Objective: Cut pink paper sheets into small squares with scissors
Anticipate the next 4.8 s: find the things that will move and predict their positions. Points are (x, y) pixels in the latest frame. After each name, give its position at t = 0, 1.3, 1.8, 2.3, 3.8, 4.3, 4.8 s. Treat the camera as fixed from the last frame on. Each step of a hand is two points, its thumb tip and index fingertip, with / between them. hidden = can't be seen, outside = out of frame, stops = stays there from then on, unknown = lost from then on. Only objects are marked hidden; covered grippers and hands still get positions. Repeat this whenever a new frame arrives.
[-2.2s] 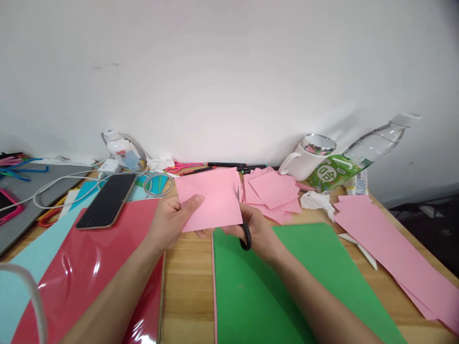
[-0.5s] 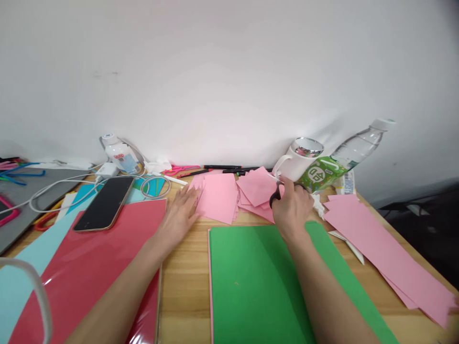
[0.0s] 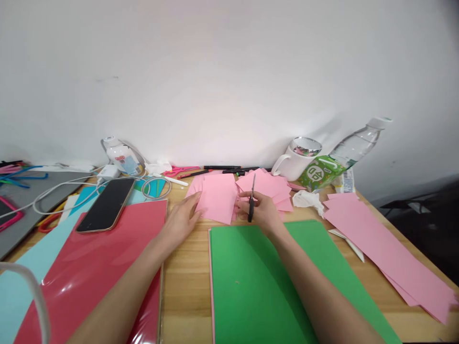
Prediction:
black-handled scissors: (252, 201) (274, 198) (267, 202) (268, 201) (227, 221) stops
creased pink paper sheet: (218, 197) (229, 200) (215, 194) (217, 191) (212, 177) stops
left hand: (204, 208)/(204, 194) (189, 188)/(202, 194) (192, 190)/(197, 190) (195, 196)/(199, 194) (188, 192)/(190, 202) (191, 195)/(192, 205) (190, 195)/(192, 206)
right hand: (236, 202)/(240, 197) (258, 187)/(267, 184) (248, 192)/(258, 191) (251, 192)/(262, 190) (210, 231)/(214, 223) stops

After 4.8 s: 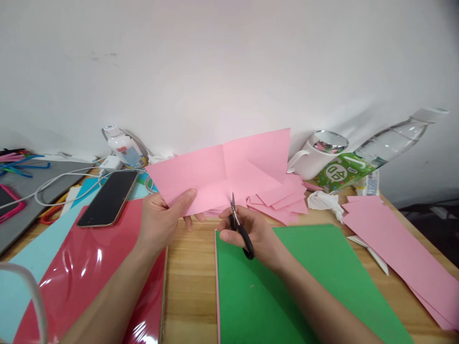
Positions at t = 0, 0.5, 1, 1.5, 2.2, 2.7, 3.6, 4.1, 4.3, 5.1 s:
creased pink paper sheet: (225, 176) (226, 176) (225, 176) (223, 176) (222, 176) (227, 179) (227, 178) (227, 178) (228, 179) (232, 183)
left hand: (197, 194)/(198, 206) (196, 194)/(198, 206) (196, 193)/(198, 206) (195, 193)/(197, 205) (194, 193)/(196, 206) (199, 196)/(200, 209) (198, 196)/(199, 210) (198, 196)/(199, 210) (200, 197)/(200, 211) (203, 200)/(201, 219)

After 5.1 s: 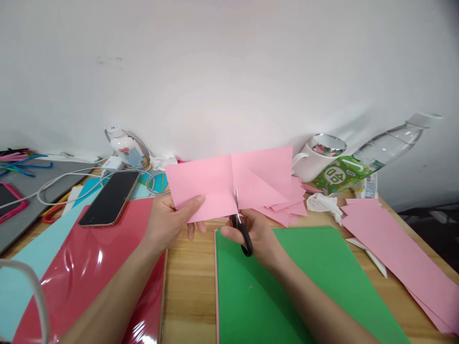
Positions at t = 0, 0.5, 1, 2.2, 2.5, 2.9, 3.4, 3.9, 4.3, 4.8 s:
black-handled scissors: (241, 224) (240, 223) (240, 222) (242, 222) (242, 222) (241, 222) (241, 221) (243, 222) (240, 226) (251, 217)
creased pink paper sheet: (232, 184) (232, 185) (212, 188) (223, 188) (223, 187) (222, 188) (219, 188) (223, 192) (222, 189) (225, 191)
left hand: (204, 200)/(201, 219) (203, 200)/(201, 218) (203, 200)/(198, 219) (206, 201)/(201, 212) (205, 201)/(202, 210) (206, 201)/(201, 210) (205, 201)/(201, 210) (209, 205)/(207, 212) (198, 196)/(186, 166) (202, 211)/(214, 195)
right hand: (219, 231)/(231, 226) (220, 231)/(227, 223) (220, 232)/(229, 223) (219, 233)/(230, 228) (220, 231)/(230, 227) (221, 230)/(230, 227) (220, 231)/(230, 227) (221, 233)/(226, 223) (220, 244)/(230, 227) (229, 222)/(234, 216)

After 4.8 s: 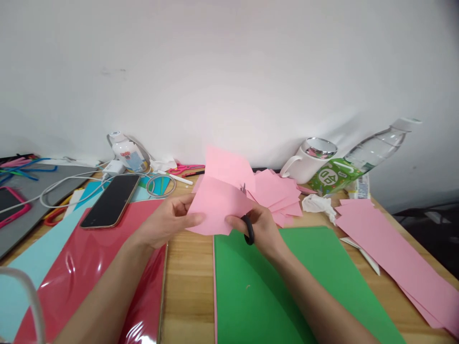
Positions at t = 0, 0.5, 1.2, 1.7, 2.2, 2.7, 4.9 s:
black-handled scissors: (247, 217) (242, 233) (277, 190) (269, 196) (276, 191) (277, 194) (233, 225)
creased pink paper sheet: (222, 192) (199, 206) (219, 197) (215, 194) (218, 187) (217, 194) hidden
left hand: (200, 211)/(212, 196) (186, 189)/(186, 188) (186, 189)/(191, 184) (189, 193)/(194, 190) (195, 201)/(201, 198) (195, 205)/(199, 196) unknown
right hand: (226, 222)/(231, 216) (226, 247)/(226, 232) (256, 195)/(262, 187) (253, 201)/(255, 190) (257, 196)/(262, 185) (256, 196)/(262, 187) (215, 236)/(220, 222)

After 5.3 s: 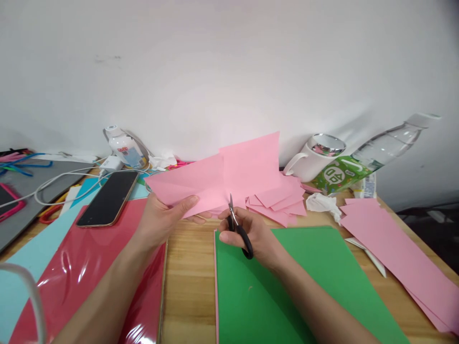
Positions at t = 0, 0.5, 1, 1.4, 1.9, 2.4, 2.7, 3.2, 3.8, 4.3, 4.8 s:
creased pink paper sheet: (223, 180) (223, 179) (222, 179) (222, 178) (225, 181) (224, 181) (224, 180) (223, 180) (212, 188) stops
left hand: (200, 198)/(199, 189) (199, 199)/(200, 198) (200, 199)/(201, 196) (199, 198)/(200, 194) (200, 201)/(200, 194) (201, 202)/(201, 198) (200, 202)/(199, 193) (200, 201)/(200, 195) (206, 204)/(206, 201) stops

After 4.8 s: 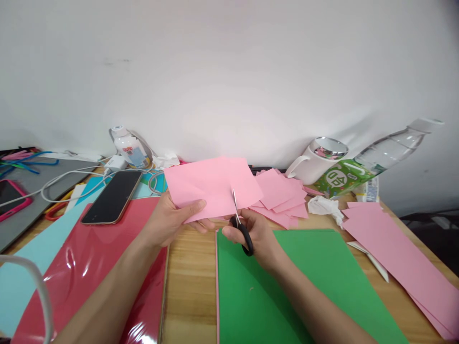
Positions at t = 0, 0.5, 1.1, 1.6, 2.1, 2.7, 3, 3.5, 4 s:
black-handled scissors: (240, 224) (239, 224) (240, 224) (241, 224) (240, 223) (241, 224) (241, 224) (241, 225) (283, 194)
creased pink paper sheet: (216, 188) (216, 188) (218, 189) (216, 188) (215, 189) (214, 192) (213, 192) (207, 195) (204, 201)
left hand: (209, 204)/(209, 199) (209, 204)/(209, 200) (209, 206)/(209, 198) (209, 206)/(209, 198) (210, 207)/(210, 200) (212, 211)/(209, 211) (212, 210)/(210, 209) (209, 202)/(209, 211) (203, 203)/(203, 195)
right hand: (221, 232)/(227, 224) (221, 233)/(229, 224) (222, 232)/(233, 227) (222, 232)/(229, 226) (221, 238)/(228, 221) (221, 236)/(229, 222) (222, 236)/(230, 224) (221, 239)/(229, 225) (267, 193)/(265, 188)

